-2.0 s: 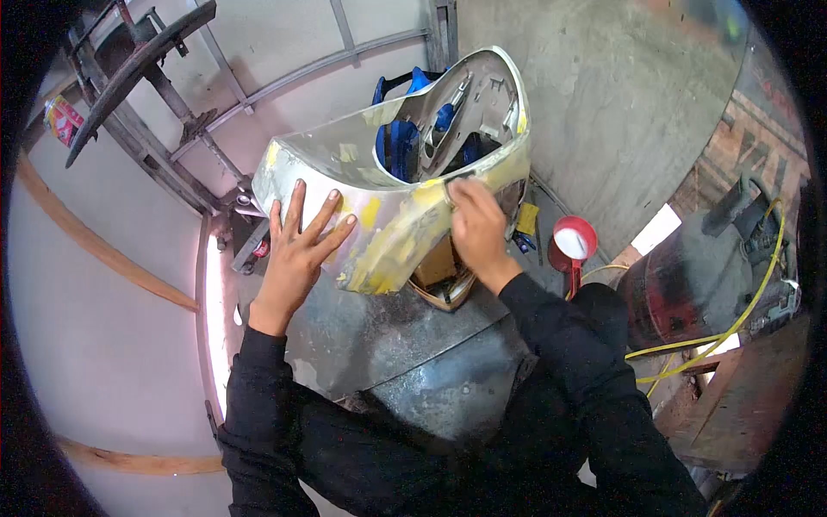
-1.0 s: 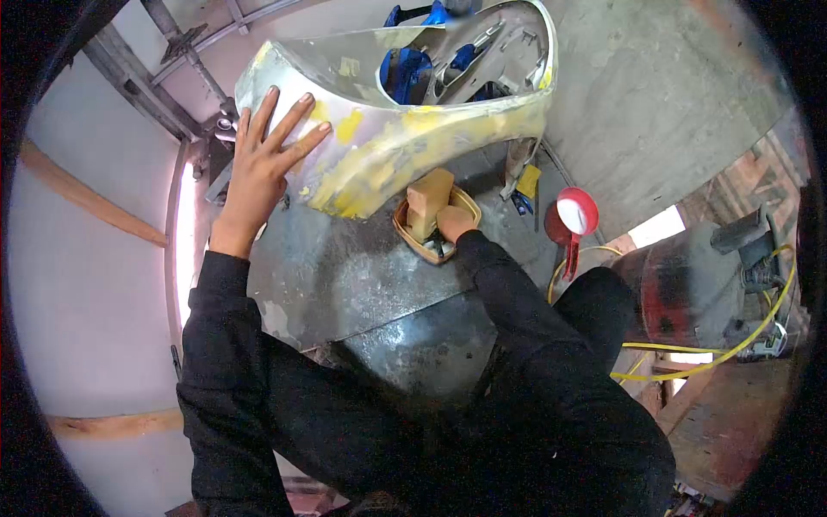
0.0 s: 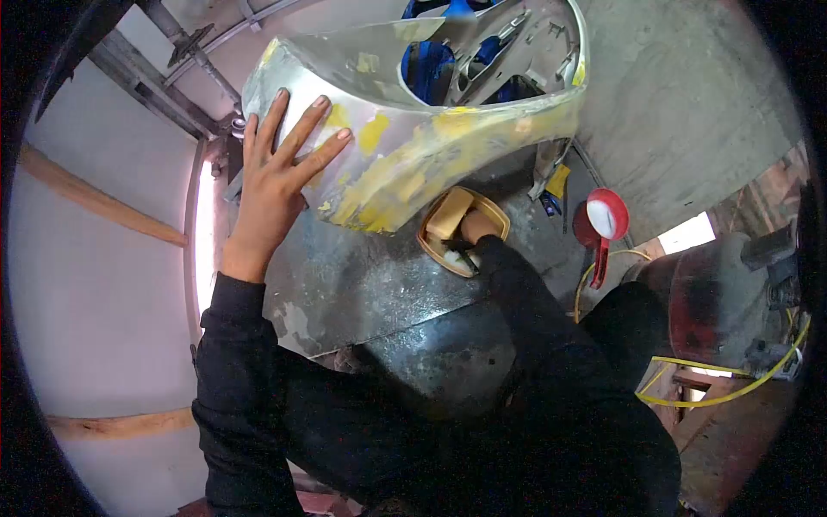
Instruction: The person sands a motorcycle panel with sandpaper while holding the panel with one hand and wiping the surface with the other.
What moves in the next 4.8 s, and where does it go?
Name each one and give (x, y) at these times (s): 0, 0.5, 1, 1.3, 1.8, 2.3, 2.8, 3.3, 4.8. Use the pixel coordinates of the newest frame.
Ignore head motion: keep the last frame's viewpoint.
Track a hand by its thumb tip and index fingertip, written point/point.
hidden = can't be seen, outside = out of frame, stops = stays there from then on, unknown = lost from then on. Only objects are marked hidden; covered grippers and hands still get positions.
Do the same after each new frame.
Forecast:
silver motorcycle panel with yellow putty patches: (413, 127) (412, 125) (422, 137) (442, 138) (436, 139) (435, 139) (436, 137) (432, 139) (449, 128)
dark sandpaper pad: hidden (466, 224) (477, 165) (489, 153) (517, 139) (474, 163) (521, 133) (486, 158) (489, 154)
left hand: (299, 166)/(348, 135) (293, 164)/(349, 133) (318, 188)/(380, 151) (317, 187)/(378, 153) (316, 190)/(375, 162) (312, 194)/(382, 161) (332, 193)/(382, 164) (325, 191)/(378, 163) (318, 186)/(383, 155)
right hand: (460, 223)/(464, 224) (472, 219)/(460, 217) (496, 198)/(478, 168) (487, 197)/(474, 166) (516, 169)/(509, 140) (488, 196)/(474, 169) (512, 172)/(509, 136) (482, 202)/(469, 176) (495, 189)/(483, 169)

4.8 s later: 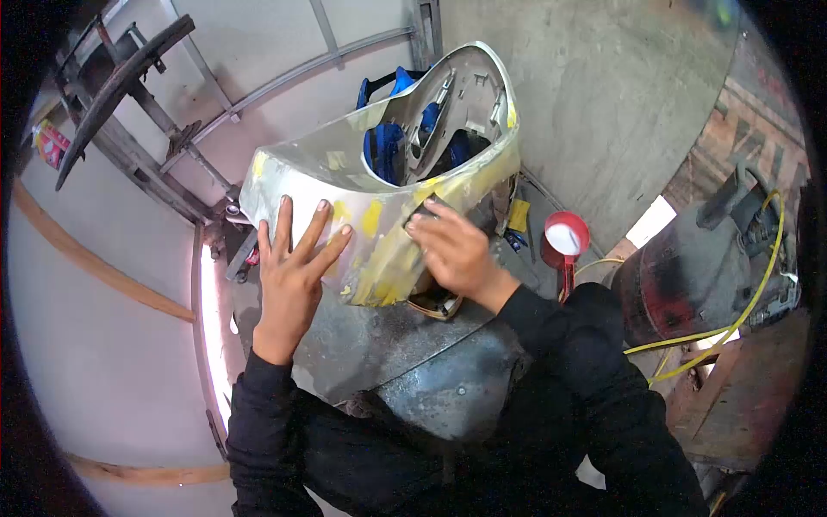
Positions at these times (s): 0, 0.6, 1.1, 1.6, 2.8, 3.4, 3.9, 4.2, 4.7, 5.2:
dark sandpaper pad: (423, 213) (452, 190) (420, 218) (434, 201) (453, 189) (468, 181) (424, 215) (421, 215) (436, 200) (458, 187)
right hand: (433, 238)/(420, 225) (460, 209)/(450, 193) (425, 256)/(411, 240) (429, 233)/(424, 209) (453, 216)/(448, 196) (463, 202)/(458, 183) (435, 237)/(425, 219) (431, 236)/(423, 219) (443, 228)/(429, 204) (462, 210)/(453, 187)

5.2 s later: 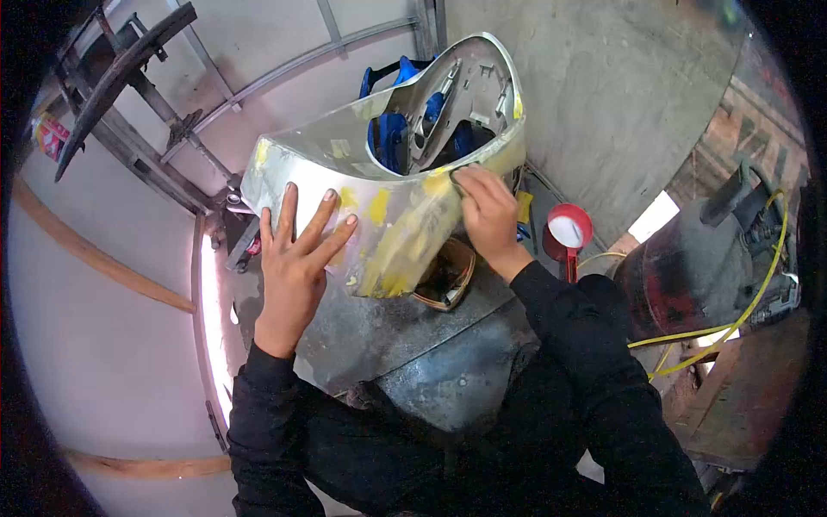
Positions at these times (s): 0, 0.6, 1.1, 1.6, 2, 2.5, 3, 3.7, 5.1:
dark sandpaper pad: (464, 174) (443, 187) (426, 204) (464, 174) (435, 195) (455, 179) (428, 213) (431, 205) (449, 184)
right hand: (467, 198)/(459, 175) (451, 216)/(438, 193) (444, 227)/(425, 208) (464, 201)/(457, 177) (444, 227)/(427, 205) (459, 208)/(449, 182) (439, 239)/(422, 219) (444, 231)/(426, 209) (457, 212)/(445, 193)

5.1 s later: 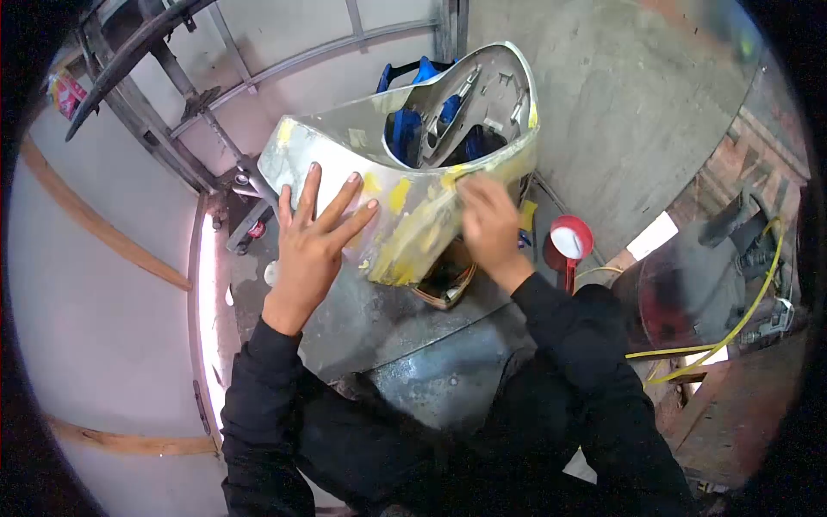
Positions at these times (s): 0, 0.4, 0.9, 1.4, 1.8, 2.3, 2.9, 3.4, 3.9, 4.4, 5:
dark sandpaper pad: (467, 182) (443, 203) (469, 182) (470, 177) (475, 173) (447, 196) (447, 197) (467, 180) (481, 174) (438, 207) (438, 200)
right hand: (471, 210)/(462, 190) (458, 227)/(442, 209) (467, 211)/(455, 193) (472, 205)/(463, 182) (474, 200)/(468, 176) (460, 220)/(447, 200) (460, 218)/(447, 197) (466, 213)/(454, 189) (481, 196)/(473, 173) (463, 219)/(449, 198) (444, 233)/(430, 212)

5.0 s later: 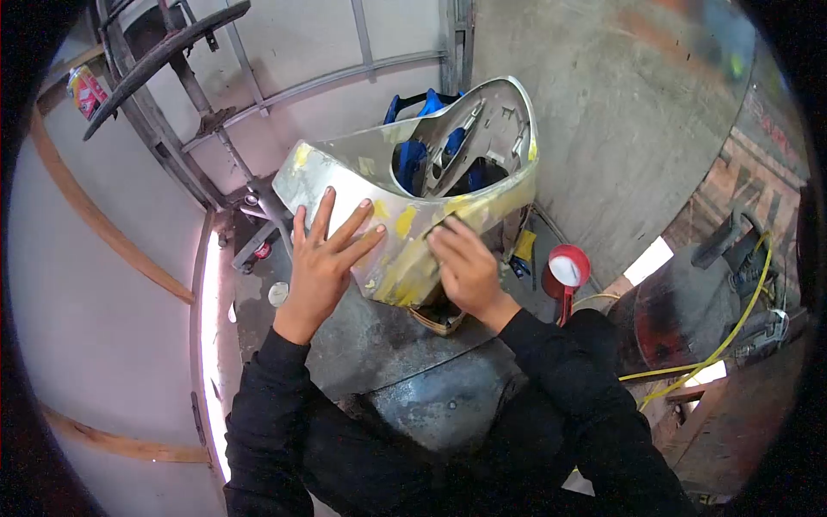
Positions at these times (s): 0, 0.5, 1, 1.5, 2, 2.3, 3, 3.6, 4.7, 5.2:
dark sandpaper pad: (442, 229) (482, 204) (445, 232) (468, 211) (463, 214) (437, 238) (473, 209) (453, 222) (454, 226) (440, 231)
left hand: (338, 249)/(380, 230) (338, 251)/(379, 236) (337, 253)/(378, 233) (336, 252)/(383, 234) (337, 254)/(382, 234) (341, 252)/(385, 232) (349, 249)/(385, 227) (344, 250)/(386, 227) (363, 248)/(397, 226) (355, 242)/(396, 217)
right hand: (447, 260)/(435, 240) (479, 225)/(472, 209) (454, 260)/(437, 243) (465, 240)/(457, 220) (467, 239)/(458, 222) (443, 269)/(431, 248) (469, 232)/(463, 213) (450, 252)/(445, 227) (443, 261)/(440, 232) (436, 265)/(428, 241)

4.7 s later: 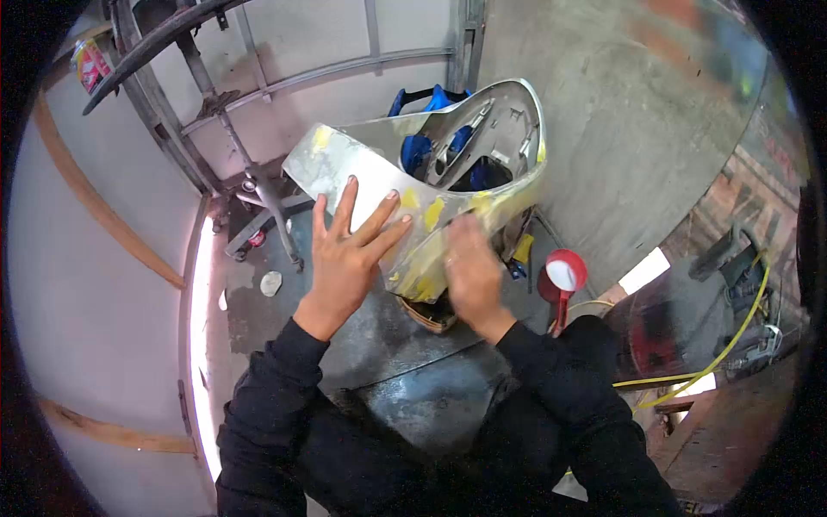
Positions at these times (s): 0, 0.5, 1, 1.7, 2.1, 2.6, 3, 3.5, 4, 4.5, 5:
dark sandpaper pad: (461, 224) (447, 228) (406, 266) (439, 233) (473, 212) (463, 217) (477, 210) (440, 235) (443, 231) (458, 217) (427, 246)
left hand: (368, 241)/(405, 220) (360, 233)/(405, 210) (372, 222)/(415, 203) (363, 224)/(408, 203) (360, 233)/(402, 216) (363, 234)/(402, 215) (361, 233)/(399, 215) (355, 233)/(400, 213) stops
right hand: (448, 258)/(447, 229) (441, 262)/(435, 237) (408, 301)/(393, 279) (431, 262)/(425, 239) (459, 242)/(463, 214) (457, 242)/(454, 219) (454, 245)/(456, 217) (434, 266)/(425, 240) (439, 259)/(434, 230) (445, 250)/(441, 220) (426, 276)/(413, 252)

